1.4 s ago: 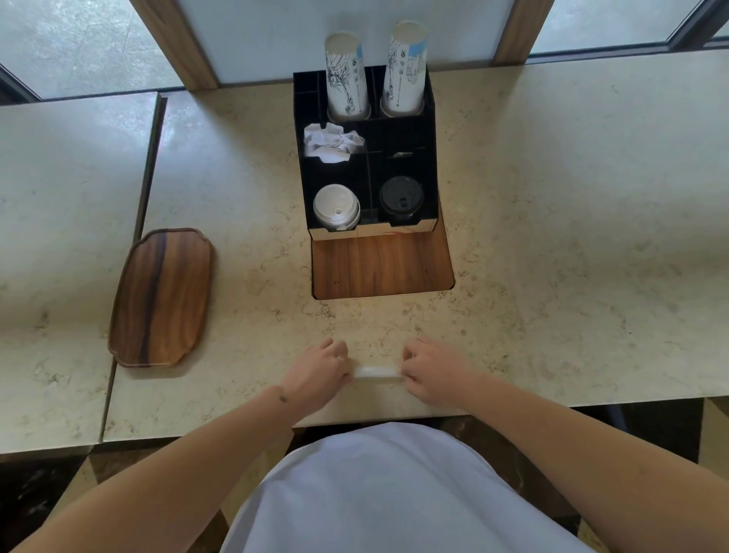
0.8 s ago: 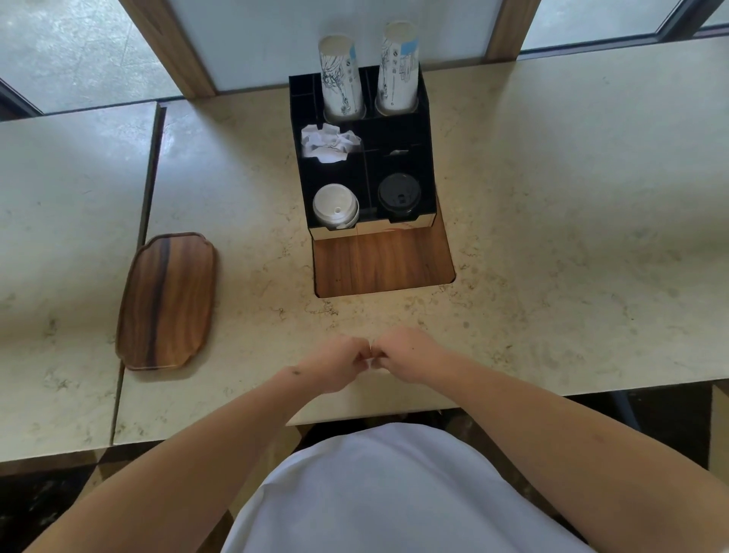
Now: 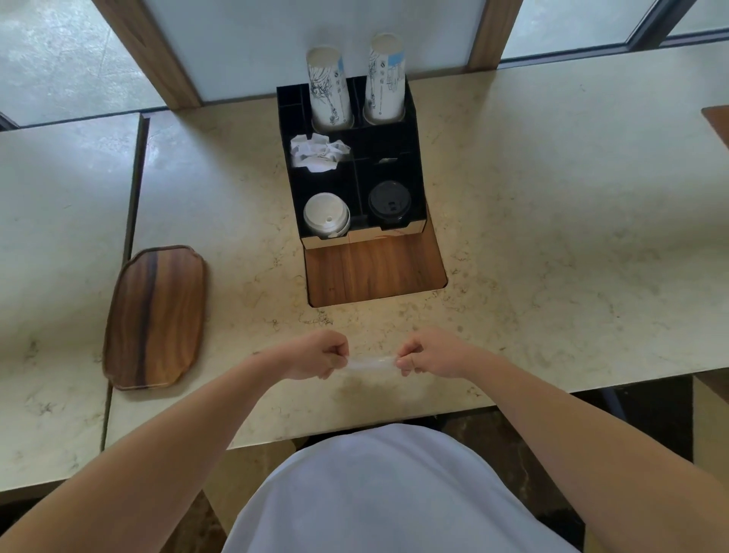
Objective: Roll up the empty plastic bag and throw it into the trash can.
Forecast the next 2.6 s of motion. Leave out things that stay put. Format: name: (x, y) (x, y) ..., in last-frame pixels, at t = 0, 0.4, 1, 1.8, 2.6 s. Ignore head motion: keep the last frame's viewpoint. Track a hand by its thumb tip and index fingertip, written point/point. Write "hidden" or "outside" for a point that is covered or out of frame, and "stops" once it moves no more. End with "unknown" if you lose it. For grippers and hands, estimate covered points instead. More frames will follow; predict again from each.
rolled translucent white plastic bag: (371, 364) (441, 364) (642, 419) (720, 487) (638, 446)
left hand: (341, 359)/(336, 366) (413, 347)/(407, 356) (604, 377)/(605, 387) (716, 375)/(727, 353) (704, 367)/outside
right hand: (396, 361)/(398, 368) (469, 377)/(467, 390) (684, 454)/(669, 447) (716, 522)/(708, 513) (633, 468)/(627, 461)

